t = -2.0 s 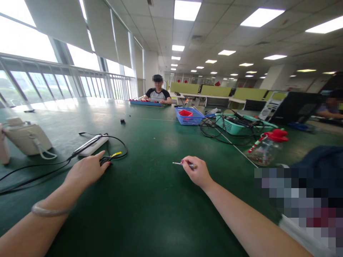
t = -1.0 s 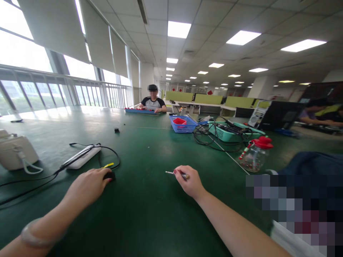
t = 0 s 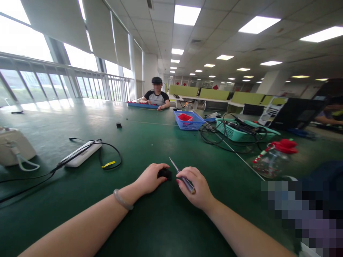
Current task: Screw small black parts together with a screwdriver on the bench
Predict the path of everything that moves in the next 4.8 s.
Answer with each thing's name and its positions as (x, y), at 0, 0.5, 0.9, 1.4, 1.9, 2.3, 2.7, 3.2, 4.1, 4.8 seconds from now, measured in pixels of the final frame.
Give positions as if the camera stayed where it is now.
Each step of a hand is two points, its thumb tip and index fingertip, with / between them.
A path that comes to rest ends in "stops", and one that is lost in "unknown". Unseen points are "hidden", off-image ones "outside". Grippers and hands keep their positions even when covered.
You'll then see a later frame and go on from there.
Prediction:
small screwdriver: (183, 177) (182, 191) (179, 193) (176, 195) (174, 198) (171, 196) (173, 192) (170, 197) (172, 193) (173, 191)
right hand: (181, 180)/(178, 179) (177, 192)/(176, 193) (175, 193)/(173, 194) (176, 195)/(171, 194) (170, 204)/(172, 202) (167, 210)/(167, 198) (171, 201)/(168, 194) (171, 208)/(167, 205) (173, 201)/(168, 197) (174, 199)/(168, 195)

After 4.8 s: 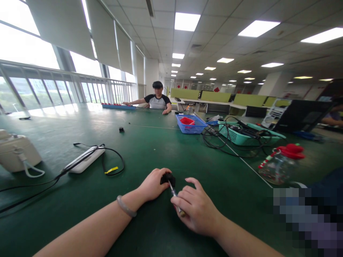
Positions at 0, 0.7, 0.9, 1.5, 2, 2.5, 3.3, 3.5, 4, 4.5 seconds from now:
small screwdriver: (176, 198) (176, 191) (178, 186) (185, 179) (193, 171) (187, 179) (186, 187) (183, 189) (187, 183) (186, 183)
right hand: (177, 207)/(171, 203) (179, 202)/(172, 197) (181, 197)/(174, 193) (186, 182)/(182, 179) (195, 173)/(192, 171) (188, 177)/(185, 179) (190, 187)/(186, 190) (183, 189)/(180, 190) (188, 184)/(185, 185) (189, 183)/(185, 185)

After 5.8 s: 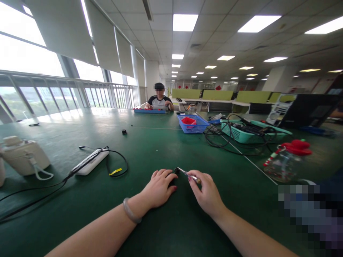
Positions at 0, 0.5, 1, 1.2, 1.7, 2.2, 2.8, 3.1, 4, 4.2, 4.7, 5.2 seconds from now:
small screwdriver: (189, 175) (189, 192) (188, 183) (191, 178) (190, 180) (185, 184) stops
black plastic housing: (171, 181) (170, 182) (175, 185) (176, 184) (151, 195) (105, 185) (110, 182) (107, 184) (97, 189) stops
small black insert: (176, 171) (172, 177) hidden hidden hidden hidden hidden (111, 175) (93, 169) (93, 172) (96, 181) hidden
left hand: (177, 187)/(178, 177) (174, 185)/(174, 176) (178, 189)/(179, 182) (176, 189)/(178, 182) (152, 199)/(155, 191) (106, 186)/(109, 176) (114, 185)/(116, 177) (113, 180)/(114, 172) (93, 170)/(95, 163) (97, 176)/(101, 166) (99, 184)/(105, 175) (99, 188)/(105, 177)
right hand: (190, 178)/(187, 175) (188, 193)/(186, 193) (192, 191)/(186, 185) (192, 184)/(186, 179) (191, 183)/(186, 177) (187, 190)/(181, 185) (188, 188)/(182, 183) stops

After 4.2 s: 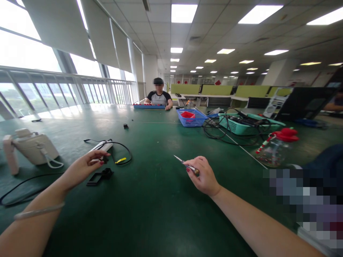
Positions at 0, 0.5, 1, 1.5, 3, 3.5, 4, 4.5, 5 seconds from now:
small screwdriver: (186, 165) (186, 165) (186, 165) (186, 166) (189, 164) (202, 148) (194, 157) stops
black plastic housing: (106, 173) (106, 173) (106, 173) (106, 173) (110, 168) stops
small black insert: (102, 158) (104, 167) hidden hidden hidden hidden hidden hidden hidden
left hand: (106, 162)/(108, 154) (107, 170)/(112, 163) (107, 173)/(112, 164) (107, 174)/(114, 166) (112, 169)/(112, 163) stops
right hand: (188, 168)/(183, 164) (187, 168)/(183, 165) (187, 168)/(183, 165) (187, 169)/(183, 165) (189, 167)/(185, 164) (201, 158)/(198, 151) (195, 160)/(191, 158) stops

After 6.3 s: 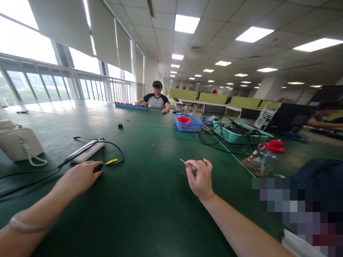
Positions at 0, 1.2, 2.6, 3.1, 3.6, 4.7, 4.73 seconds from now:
small screwdriver: (189, 165) (188, 165) (189, 162) (179, 186) stops
black plastic housing: (98, 168) (97, 168) (170, 172) (165, 172) stops
left hand: (102, 170)/(102, 163) (101, 169)/(100, 163) (168, 173)/(176, 161) (167, 176)/(169, 166) stops
right hand: (188, 165)/(186, 165) (187, 166)/(184, 166) (188, 165)/(185, 163) (179, 188)/(177, 189) (175, 189)/(173, 189) (174, 185)/(174, 188) (174, 185)/(174, 187)

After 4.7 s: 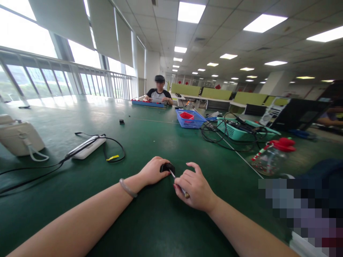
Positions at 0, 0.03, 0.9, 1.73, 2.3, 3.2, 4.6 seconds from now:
small screwdriver: (179, 184) (179, 184) (198, 157) (196, 156) (195, 155) (194, 156) (191, 161)
right hand: (177, 184)/(177, 186) (177, 184)/(177, 186) (197, 161)/(194, 158) (192, 162)/(192, 156) (191, 164)/(192, 155) (191, 163)/(192, 153) (190, 166)/(188, 159)

